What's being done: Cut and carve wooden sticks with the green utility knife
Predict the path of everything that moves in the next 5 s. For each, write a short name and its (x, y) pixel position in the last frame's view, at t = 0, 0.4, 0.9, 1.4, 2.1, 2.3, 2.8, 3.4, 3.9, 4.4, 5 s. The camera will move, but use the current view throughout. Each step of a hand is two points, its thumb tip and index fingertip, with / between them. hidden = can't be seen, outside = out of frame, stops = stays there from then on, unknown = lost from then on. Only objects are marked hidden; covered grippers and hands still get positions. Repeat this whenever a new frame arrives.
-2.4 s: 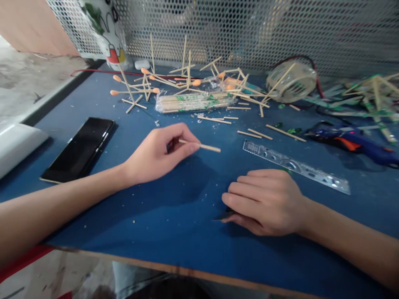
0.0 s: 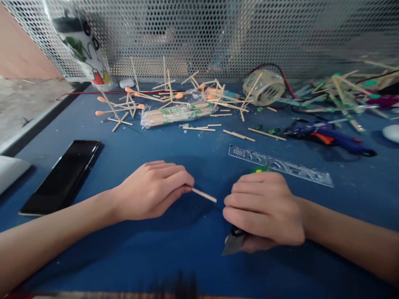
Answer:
short wooden stick: (199, 193) (198, 241) (198, 242) (198, 242) (198, 244) (199, 246) (198, 245) stops
green utility knife: (245, 212) (239, 206) (241, 211) (240, 211) (243, 214) (242, 220) (243, 213) (247, 221) (242, 210) stops
left hand: (186, 186)/(188, 190) (192, 228)/(195, 232) (192, 226)/(195, 234) (191, 227)/(192, 233) (191, 226)/(187, 236) stops
right hand: (241, 250)/(229, 217) (219, 223)/(219, 216) (214, 238)/(218, 221) (211, 235)/(220, 222) (210, 231)/(217, 232) (208, 234)/(212, 231) (208, 233)/(219, 227) (212, 231)/(218, 234) (210, 231)/(223, 227) stops

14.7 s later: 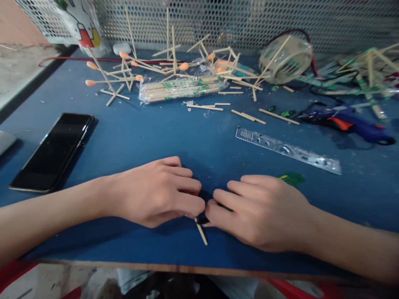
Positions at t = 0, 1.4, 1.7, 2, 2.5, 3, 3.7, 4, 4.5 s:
left hand: (194, 208)/(187, 215) (193, 210)/(190, 220) (194, 215)/(188, 222) (195, 217)/(196, 219) (195, 215)/(204, 209) (200, 212)/(200, 215) (197, 221)/(210, 223) (198, 216)/(204, 218) (194, 215)/(196, 226)
right hand: (212, 212)/(220, 212) (209, 224)/(220, 209) (220, 239)/(227, 212) (218, 233)/(224, 208) (217, 233)/(224, 209) (217, 231)/(228, 210) (214, 224)/(222, 205) (215, 224)/(225, 207) (216, 222)/(228, 208)

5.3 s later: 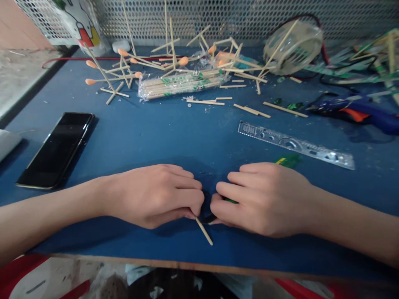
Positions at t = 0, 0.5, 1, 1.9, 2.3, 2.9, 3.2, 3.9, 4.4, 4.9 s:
green utility knife: (249, 191) (249, 195) (250, 195) (254, 196) (254, 200) (242, 191) (247, 191) (247, 192) (248, 196) (252, 195)
left hand: (195, 211)/(192, 220) (196, 211)/(189, 220) (194, 213)/(189, 221) (195, 211)/(187, 220) stops
right hand: (211, 212)/(229, 208) (211, 215)/(225, 209) (211, 218)/(230, 211) (215, 210)/(227, 212) (212, 212)/(221, 213) (213, 215)/(211, 212) (214, 212)/(215, 210) (210, 211)/(214, 214) (211, 217)/(216, 218) (212, 215)/(217, 218)

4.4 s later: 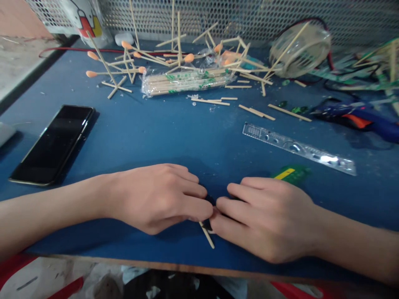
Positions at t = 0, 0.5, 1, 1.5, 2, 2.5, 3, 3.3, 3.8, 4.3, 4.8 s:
left hand: (199, 213)/(188, 223) (202, 215)/(189, 223) (203, 216)/(190, 222) (202, 219)/(188, 224) (205, 220)/(187, 225) (201, 214)/(190, 225) (201, 218)/(191, 224) (202, 218)/(192, 225) (203, 218)/(194, 227) stops
right hand: (217, 220)/(221, 220) (218, 218)/(222, 221) (216, 217)/(221, 219) (214, 217)/(219, 218) (211, 220)/(216, 221) (218, 216)/(220, 218) (216, 215)/(219, 219) (213, 218)/(218, 222) (217, 232)/(218, 224) (215, 220)/(221, 219) (216, 219)/(218, 221)

